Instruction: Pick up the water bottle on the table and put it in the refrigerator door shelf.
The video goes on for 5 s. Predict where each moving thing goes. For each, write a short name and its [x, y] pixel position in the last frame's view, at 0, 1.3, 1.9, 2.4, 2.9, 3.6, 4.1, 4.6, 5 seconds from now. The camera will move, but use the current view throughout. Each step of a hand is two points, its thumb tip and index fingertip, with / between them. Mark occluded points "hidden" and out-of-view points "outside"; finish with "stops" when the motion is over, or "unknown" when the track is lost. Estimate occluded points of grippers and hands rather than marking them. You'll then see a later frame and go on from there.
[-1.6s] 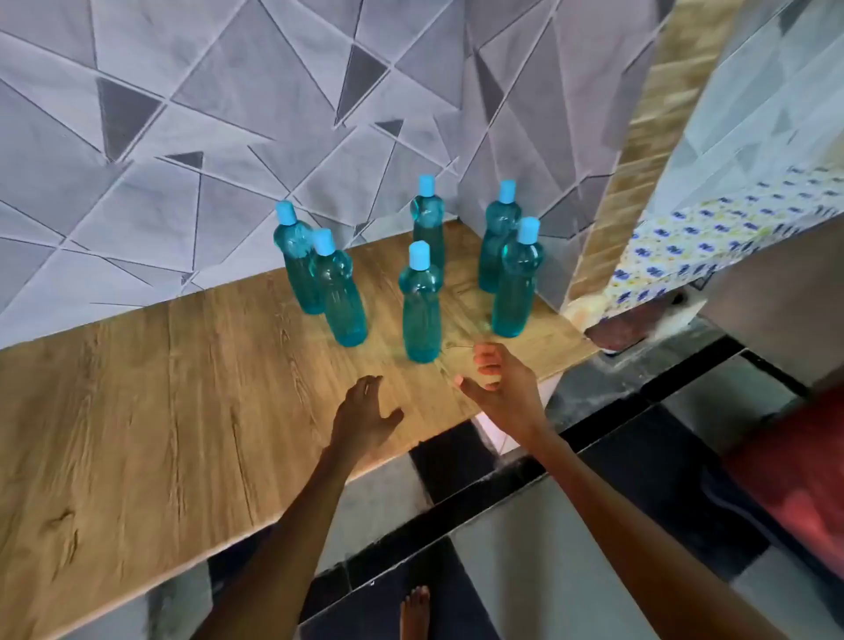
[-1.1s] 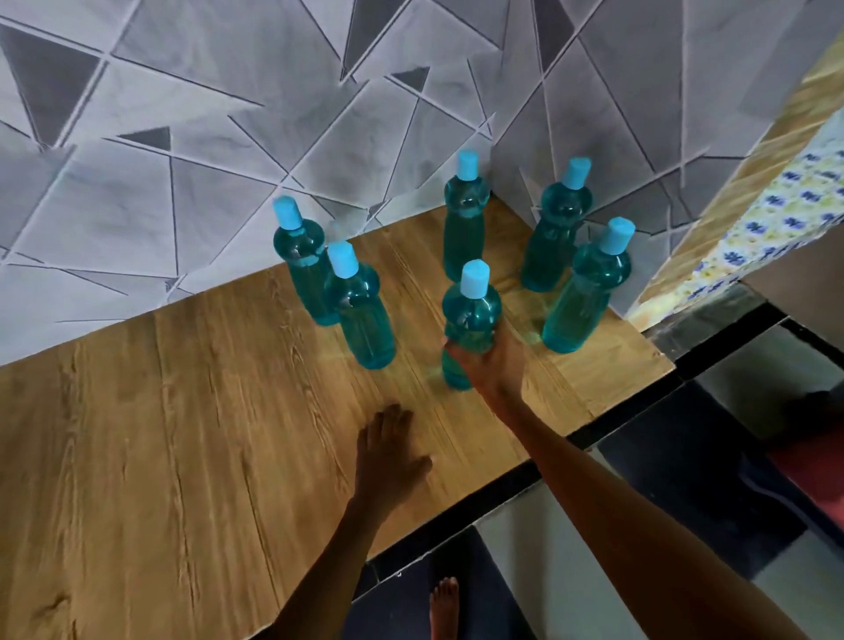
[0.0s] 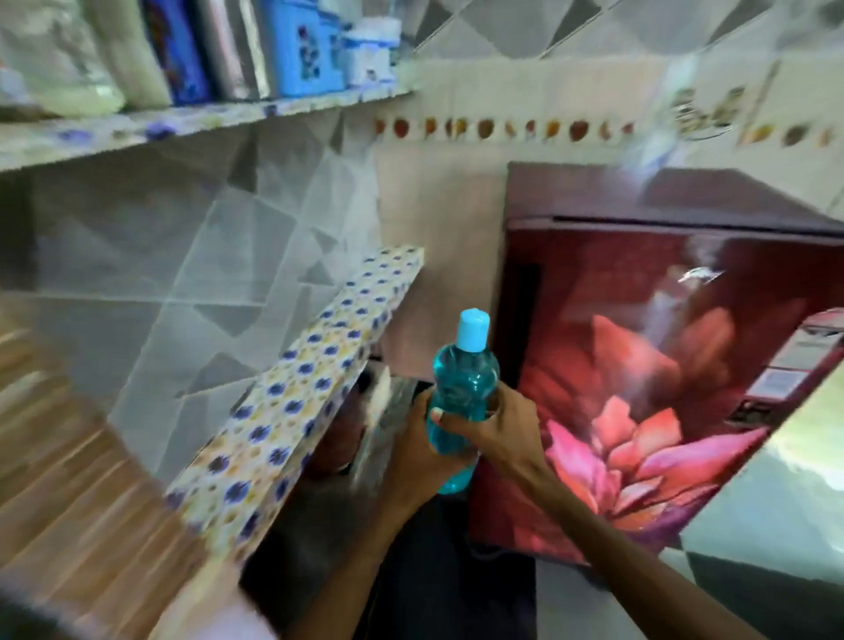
teal water bottle: [463, 402] [460, 339] [558, 488] [665, 551] [674, 508] [722, 501] [717, 505] [721, 500] [709, 497]
maroon floral refrigerator door: [640, 402] [631, 372] [739, 509] outside outside stops
left hand: [475, 449]/[457, 399] [479, 366]/[458, 330] [592, 538]/[562, 486] [714, 618]/[679, 543] [711, 548]/[674, 490] [751, 515]/[716, 481] [736, 517]/[707, 484] [734, 521]/[699, 477] [636, 528]/[645, 519]
right hand: [436, 414]/[460, 397] [550, 316]/[530, 346] outside outside [697, 631]/[701, 620] [707, 637]/[721, 624] [706, 634]/[721, 618] [716, 636]/[725, 625] [695, 560]/[691, 548]

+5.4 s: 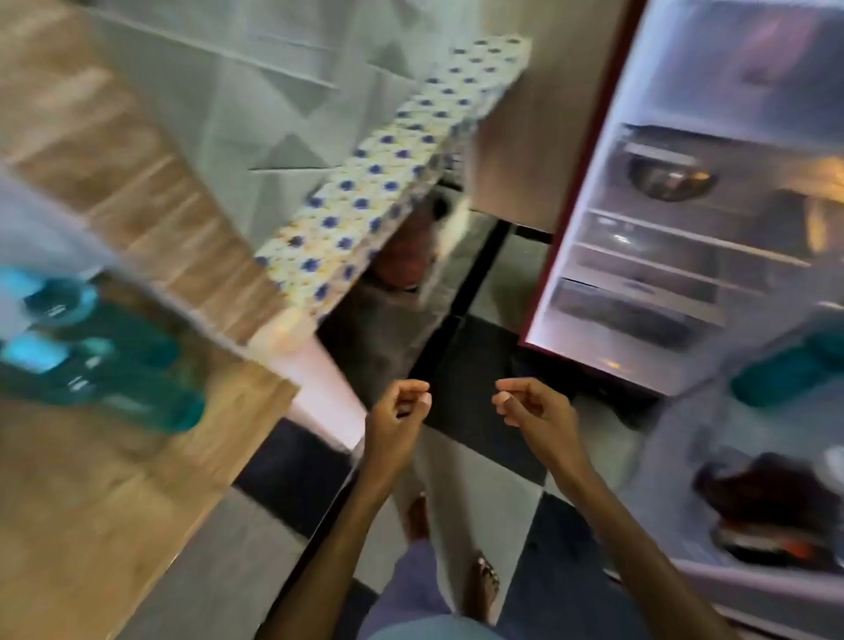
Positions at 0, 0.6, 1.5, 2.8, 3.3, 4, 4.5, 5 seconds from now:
teal water bottle: [116, 384] [116, 384] [203, 372] [760, 376] [753, 410] [773, 393] stops
left hand: [426, 402]/[428, 391] [134, 526]/[101, 490] [174, 453]/[163, 423] [755, 380]/[761, 351] [761, 409]/[769, 375] [646, 337]/[650, 333] [281, 382]/[276, 366] [80, 341]/[54, 322]
right hand: [500, 401]/[495, 390] [175, 467]/[202, 412] [144, 395]/[195, 354] [781, 362]/[796, 370] [783, 378]/[769, 391] [712, 341]/[716, 336] [367, 380]/[366, 373] [161, 434]/[185, 385]

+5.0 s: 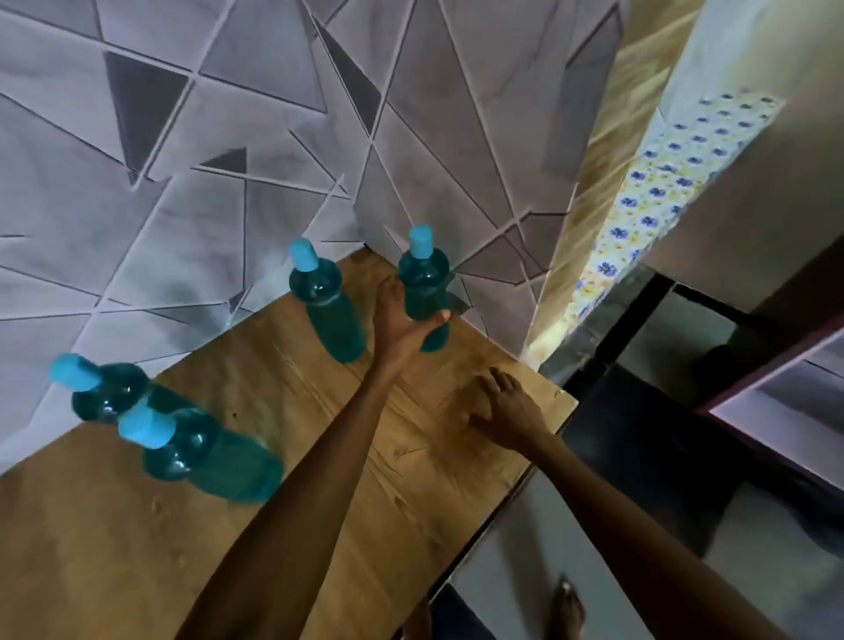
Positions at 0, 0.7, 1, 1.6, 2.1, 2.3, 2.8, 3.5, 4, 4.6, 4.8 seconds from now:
teal water bottle: [426, 293] [444, 317] [621, 362] outside outside outside outside outside stops
teal water bottle: [208, 458] [208, 458] [208, 458] [208, 458] [208, 458] [208, 458] [208, 458] [208, 458] [208, 458] [228, 440] [233, 444]
left hand: [451, 310]/[408, 286] [463, 324]/[435, 297] [653, 380]/[631, 332] outside outside outside outside outside [539, 493]/[536, 479] [249, 463]/[199, 446] [251, 464]/[207, 443]
right hand: [466, 416]/[482, 373] [490, 407]/[510, 376] [681, 446]/[690, 435] outside outside outside outside outside [660, 522]/[652, 512] [355, 539]/[361, 468] [352, 534]/[363, 464]

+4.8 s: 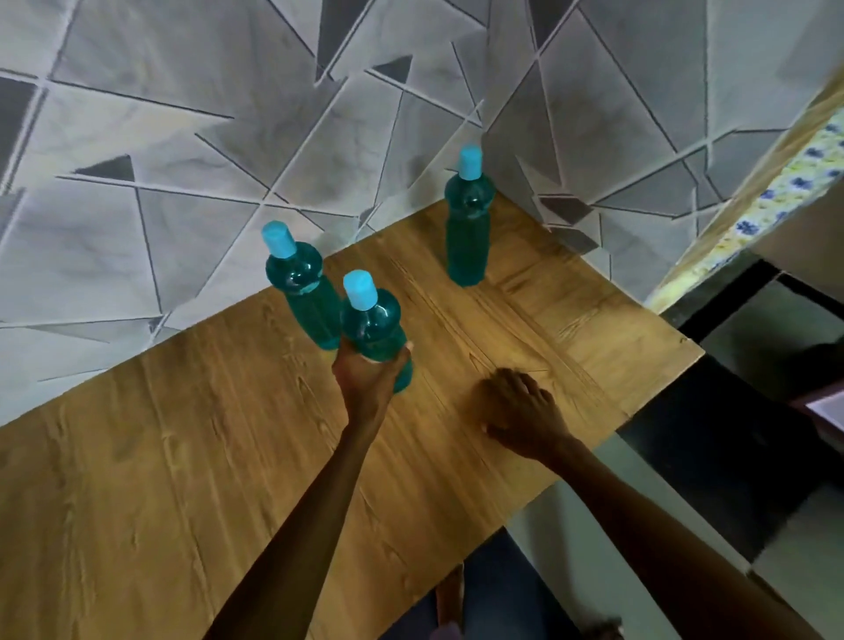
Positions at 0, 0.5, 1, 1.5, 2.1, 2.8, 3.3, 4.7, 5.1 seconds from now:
teal water bottle: [376, 335] [682, 341] outside outside outside outside stops
teal water bottle: [468, 222] [468, 222] hidden hidden hidden hidden hidden [564, 252] outside
left hand: [411, 346]/[370, 323] [708, 371]/[671, 344] outside outside outside outside outside [599, 260]/[564, 230] outside
right hand: [482, 427]/[492, 371] [729, 445]/[753, 415] outside outside outside outside outside [636, 350]/[658, 321] outside

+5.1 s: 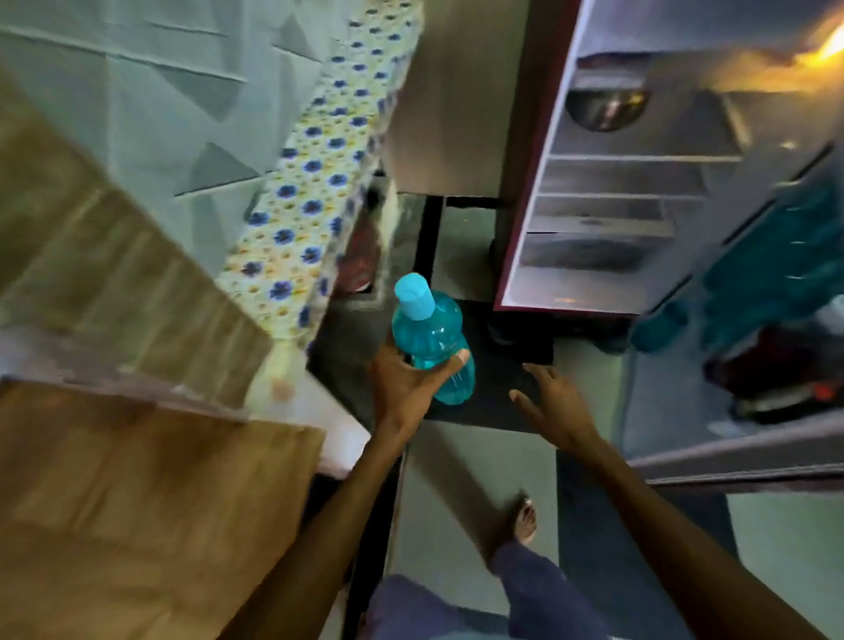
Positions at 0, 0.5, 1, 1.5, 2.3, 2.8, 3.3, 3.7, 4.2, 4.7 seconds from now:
teal water bottle: [434, 343] [591, 315] [664, 331] [678, 350] [666, 351] stops
teal water bottle: outside outside outside outside outside outside outside outside outside [209, 536]
left hand: [464, 360]/[431, 338] [616, 317]/[593, 300] [676, 336]/[663, 313] [682, 356]/[670, 331] [644, 359]/[640, 349] [488, 439]/[486, 426] outside outside outside [248, 552]/[203, 524]
right hand: [513, 394]/[527, 367] [618, 369]/[634, 363] [631, 379]/[647, 373] [645, 390]/[647, 382] [652, 380]/[653, 375] [546, 431]/[536, 417] outside outside outside [386, 545]/[395, 492]

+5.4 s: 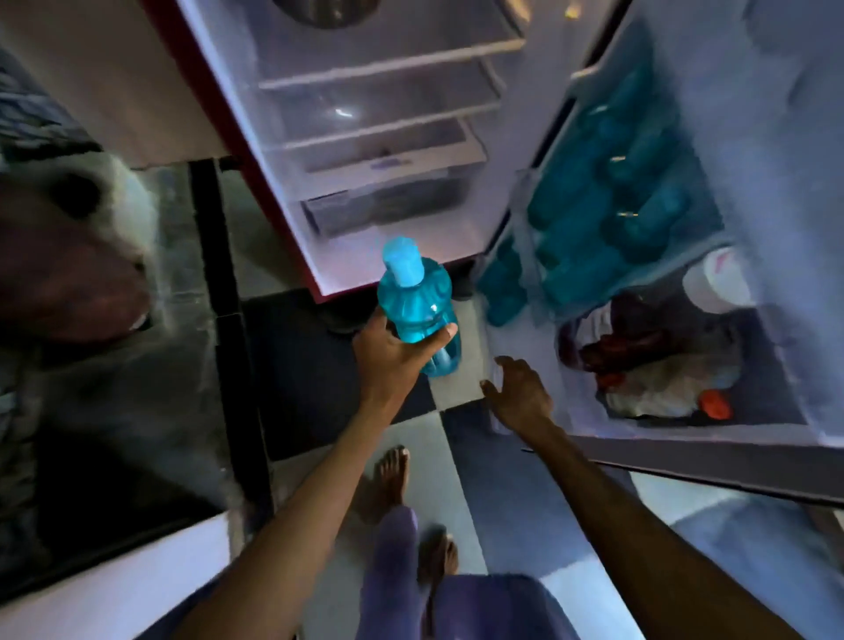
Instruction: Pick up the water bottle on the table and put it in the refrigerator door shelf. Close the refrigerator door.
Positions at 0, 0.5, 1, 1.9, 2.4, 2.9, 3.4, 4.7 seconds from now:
teal water bottle: [421, 310] [491, 299] [524, 315] [519, 323] [607, 392] hidden hidden hidden
maroon floral refrigerator door: [699, 238] [699, 238] [699, 238] [699, 238] [699, 238] [699, 238] [729, 189] [509, 20]
left hand: [450, 327]/[417, 308] [511, 313]/[484, 295] [537, 336]/[514, 308] [514, 344]/[501, 316] [568, 426]/[563, 402] unknown
right hand: [483, 382]/[498, 361] [490, 373]/[501, 365] [490, 387]/[503, 370] [502, 411]/[510, 390] [620, 491]/[609, 462] outside unknown

